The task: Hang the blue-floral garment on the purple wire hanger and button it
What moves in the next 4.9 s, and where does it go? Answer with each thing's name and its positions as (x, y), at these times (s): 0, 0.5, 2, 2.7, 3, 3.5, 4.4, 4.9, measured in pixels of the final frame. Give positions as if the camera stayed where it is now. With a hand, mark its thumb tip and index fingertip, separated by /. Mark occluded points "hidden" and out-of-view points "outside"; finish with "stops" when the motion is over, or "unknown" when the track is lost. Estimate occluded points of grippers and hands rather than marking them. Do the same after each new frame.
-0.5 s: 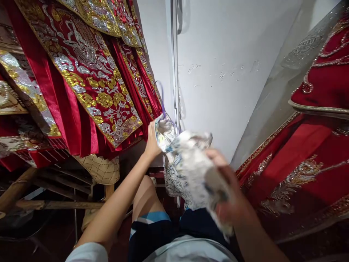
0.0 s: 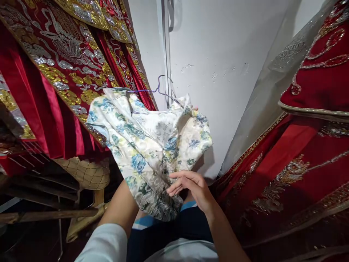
blue-floral garment: hidden (164, 159) (168, 155) (170, 159) (164, 154) (180, 159) (164, 172) (167, 171)
right hand: (181, 178)/(169, 178) (180, 169)/(182, 171) (173, 131)/(171, 136) (173, 135)/(173, 140) (174, 156)/(173, 161) (181, 172)/(183, 180) (179, 132)/(176, 132) (186, 135)/(184, 136)

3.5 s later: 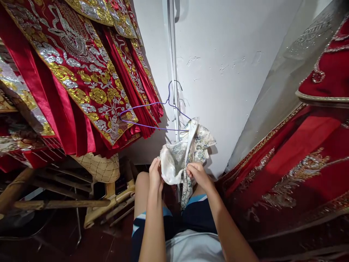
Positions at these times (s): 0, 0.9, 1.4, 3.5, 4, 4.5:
blue-floral garment: (187, 154) (171, 166) (174, 165) (180, 139) (136, 207) (183, 152)
purple wire hanger: (165, 114) (165, 114) (165, 114) (166, 96) (134, 157) (192, 103)
left hand: (161, 156)/(164, 162) (154, 168)/(147, 177) (148, 154)/(146, 155) (141, 110)/(144, 116) (151, 127)/(157, 141) (149, 148)/(157, 143)
right hand: (187, 166)/(190, 174) (186, 127)/(183, 128) (192, 130)/(190, 131) (216, 97)/(207, 102) (182, 145)/(179, 145) (239, 117)/(236, 119)

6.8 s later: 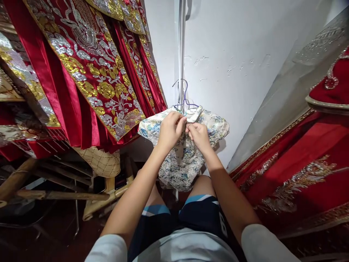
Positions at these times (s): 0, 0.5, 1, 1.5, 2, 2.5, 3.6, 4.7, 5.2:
blue-floral garment: (183, 149) (178, 148) (185, 181) (183, 171) (172, 162) (174, 162) (186, 149) hidden hidden
purple wire hanger: (184, 104) (184, 104) (184, 104) (184, 104) (184, 104) (189, 112) (182, 105) hidden hidden
right hand: (187, 126)/(186, 133) (184, 158)/(183, 166) (193, 156)/(184, 161) (188, 141)/(185, 139) (192, 131)/(193, 134) (193, 135)/(199, 141) unknown

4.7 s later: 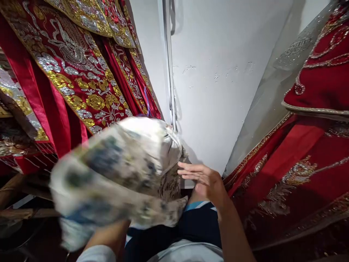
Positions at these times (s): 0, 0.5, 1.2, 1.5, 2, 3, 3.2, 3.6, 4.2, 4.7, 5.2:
blue-floral garment: hidden hidden (162, 154) (168, 156) (172, 153) (172, 156) (170, 159) (170, 156) (179, 152) (185, 148) (172, 157)
purple wire hanger: hidden hidden (165, 112) (165, 112) (165, 112) (165, 112) (165, 112) (165, 112) (165, 112) (171, 119) (169, 120)
right hand: (193, 188)/(183, 171) (192, 170)/(183, 170) (173, 175)/(181, 180) (174, 175)/(181, 181) (180, 176)/(185, 182) (178, 173)/(180, 176) (175, 141)/(174, 131) (169, 124)/(166, 122) (181, 105)/(183, 108) (232, 113)/(231, 117) (209, 146)/(213, 148)

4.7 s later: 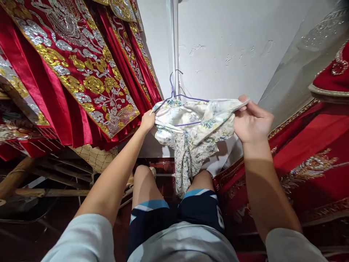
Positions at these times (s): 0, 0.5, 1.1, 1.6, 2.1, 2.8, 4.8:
blue-floral garment: (188, 138) (175, 147) (157, 158) (167, 167) (185, 181) (175, 160) (179, 141)
purple wire hanger: (176, 106) (173, 107) (174, 110) (172, 106) (172, 106) (172, 106) (167, 92)
left hand: (155, 115)/(156, 114) (143, 117)/(146, 115) (133, 116)/(137, 118) (153, 145)/(154, 145) (181, 166)/(183, 166) (152, 157)/(144, 161) (142, 108)/(139, 118)
right hand: (245, 100)/(242, 105) (214, 137)/(217, 139) (171, 171)/(171, 175) (180, 159)/(178, 163) unknown

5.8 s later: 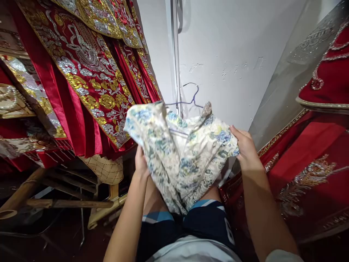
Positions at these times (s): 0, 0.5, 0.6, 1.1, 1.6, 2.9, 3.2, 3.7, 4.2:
blue-floral garment: (180, 156) (176, 158) (176, 158) (180, 155) (182, 153) (184, 154) (189, 154) (191, 160) (176, 185)
purple wire hanger: (191, 108) (178, 117) (178, 117) (178, 117) (178, 117) (178, 117) (178, 117) (189, 115) (179, 117)
right hand: (226, 126)/(221, 131) (223, 141)/(225, 138) (215, 155)/(217, 154) (184, 172)/(193, 178) (186, 174)/(193, 179) (182, 113)/(184, 118) (214, 103)/(213, 111) (241, 156)/(241, 168) unknown

